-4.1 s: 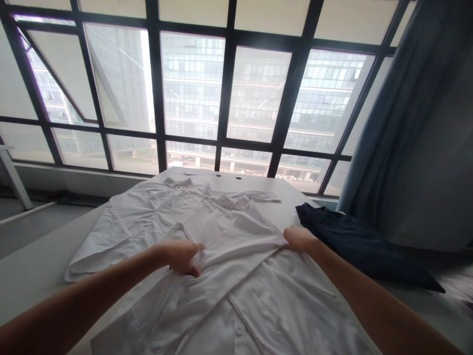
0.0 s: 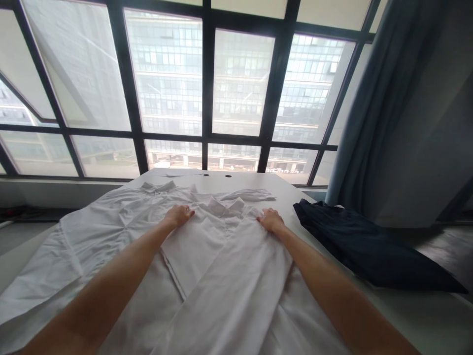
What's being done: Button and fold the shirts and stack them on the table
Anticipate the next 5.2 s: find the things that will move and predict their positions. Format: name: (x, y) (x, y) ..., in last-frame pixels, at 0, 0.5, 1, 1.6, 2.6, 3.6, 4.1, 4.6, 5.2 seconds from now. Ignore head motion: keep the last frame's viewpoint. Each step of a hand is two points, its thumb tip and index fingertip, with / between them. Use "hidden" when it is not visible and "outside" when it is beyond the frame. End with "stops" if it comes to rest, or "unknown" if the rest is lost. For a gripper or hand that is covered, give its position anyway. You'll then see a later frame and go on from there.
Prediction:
white collared button-up shirt: (225, 271) (227, 264) (218, 243) (217, 249) (227, 273) (249, 263) (247, 269) (236, 268) (223, 267)
left hand: (194, 212)/(190, 212) (191, 202)/(189, 202) (192, 176)/(185, 172) (176, 245)/(177, 232) (152, 287)/(150, 275) (219, 290)/(220, 283) (213, 307)/(219, 280) (218, 350)/(223, 289) outside/(226, 292)
right hand: (257, 217)/(262, 212) (257, 211)/(259, 209) (250, 185)/(257, 181) (262, 231)/(266, 223) unknown

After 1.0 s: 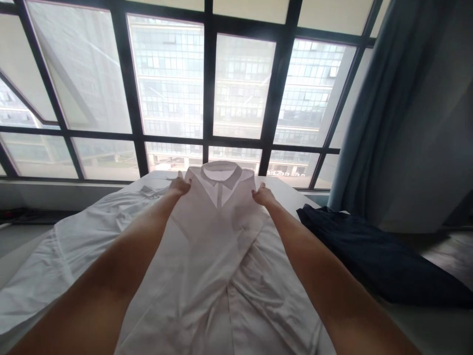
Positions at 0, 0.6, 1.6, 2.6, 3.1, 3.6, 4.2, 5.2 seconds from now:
white collared button-up shirt: (218, 251) (217, 258) (228, 288) (251, 276) (250, 284) (239, 283) (224, 281) (229, 276)
left hand: (192, 180)/(184, 177) (174, 254)/(175, 239) (145, 308)/(144, 291) (220, 308)/(221, 299) (213, 329)/(219, 296) outside/(224, 306) outside/(227, 310) (227, 334)/(229, 339)
right hand: (252, 190)/(259, 186) (265, 239)/(269, 230) unknown

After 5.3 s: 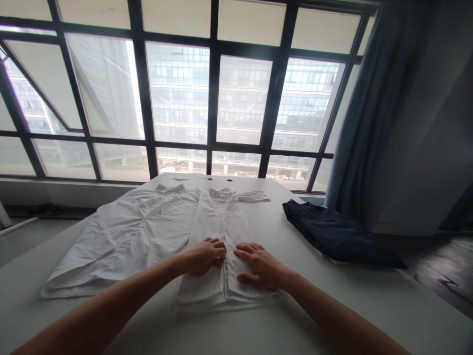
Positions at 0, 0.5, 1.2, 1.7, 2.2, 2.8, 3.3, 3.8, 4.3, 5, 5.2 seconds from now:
white collared button-up shirt: (224, 237) (228, 238) (224, 242) (221, 244) (225, 260) (225, 267) (225, 250) (236, 243) (234, 241) (231, 246) (231, 246)
left hand: (222, 261)/(223, 266) (226, 261)/(228, 266) (192, 321)/(201, 298) (192, 316)/(195, 323) (200, 311)/(216, 279) (221, 275)/(227, 261) (245, 211)/(237, 210) (244, 204)/(241, 202) (243, 197)/(239, 196) (249, 221)/(245, 213) (246, 214)/(243, 208)
right hand: (237, 281)/(231, 252) (240, 281)/(235, 255) (238, 282)/(234, 256) (238, 287)/(236, 264) (237, 276)/(233, 254) (232, 287)/(227, 257) (234, 309)/(222, 267) (228, 294)/(219, 273) (230, 291)/(221, 272) (235, 306)/(225, 265) (234, 298)/(223, 268)

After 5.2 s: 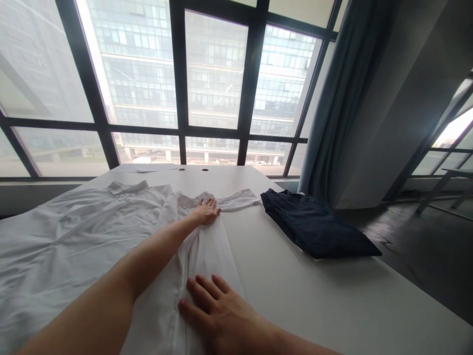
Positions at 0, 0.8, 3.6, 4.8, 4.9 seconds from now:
white collared button-up shirt: (188, 268) (181, 292) (189, 274) (187, 271) (187, 271)
left hand: (220, 210)/(217, 203) (213, 227)/(206, 228) (211, 207)/(207, 215) (222, 217)/(217, 207) (222, 214)/(218, 205)
right hand: outside/(177, 304) outside/(174, 309) outside/(183, 314) (180, 354)/(183, 296) (181, 343)/(184, 293)

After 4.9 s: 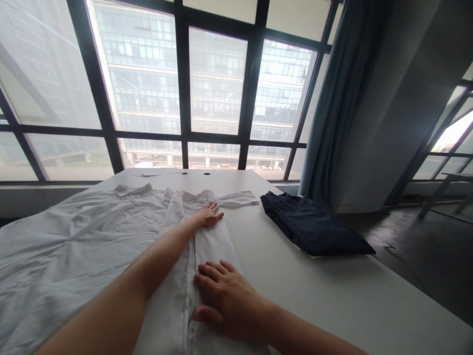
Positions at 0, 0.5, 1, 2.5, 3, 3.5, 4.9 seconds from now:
white collared button-up shirt: (192, 266) (192, 266) (192, 266) (192, 281) (192, 270) (194, 272) (181, 266)
left hand: (223, 215)/(220, 207) (194, 217)/(194, 209) (190, 207)/(190, 203) (141, 325)/(165, 297) (150, 274)/(156, 281) unknown
right hand: (190, 322)/(190, 283) (189, 345)/(186, 283) (187, 342)/(166, 320) (228, 290)/(221, 277) (226, 247)/(224, 258) (220, 243)/(221, 246) (223, 268)/(225, 252)

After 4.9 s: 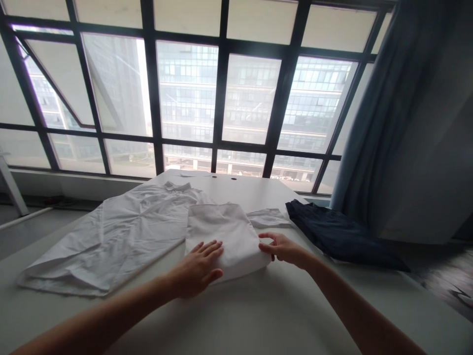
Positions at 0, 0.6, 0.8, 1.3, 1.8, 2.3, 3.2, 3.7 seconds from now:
white collared button-up shirt: (224, 240) (227, 242) (230, 243) (228, 241) (230, 240) (229, 240) (243, 279) (241, 279)
left hand: (222, 271)/(226, 249) (222, 293)/(229, 258) (211, 281)/(224, 261) (228, 269)/(231, 251) (220, 260)/(219, 242) (207, 245)/(208, 236) (223, 268)/(223, 262) (217, 251)/(217, 236)
right hand: (256, 245)/(255, 239) (261, 267)/(258, 250) (261, 278)/(258, 261) (228, 250)/(231, 236) (221, 266)/(225, 241) (219, 279)/(220, 250) (243, 258)/(240, 244) (238, 252)/(237, 235)

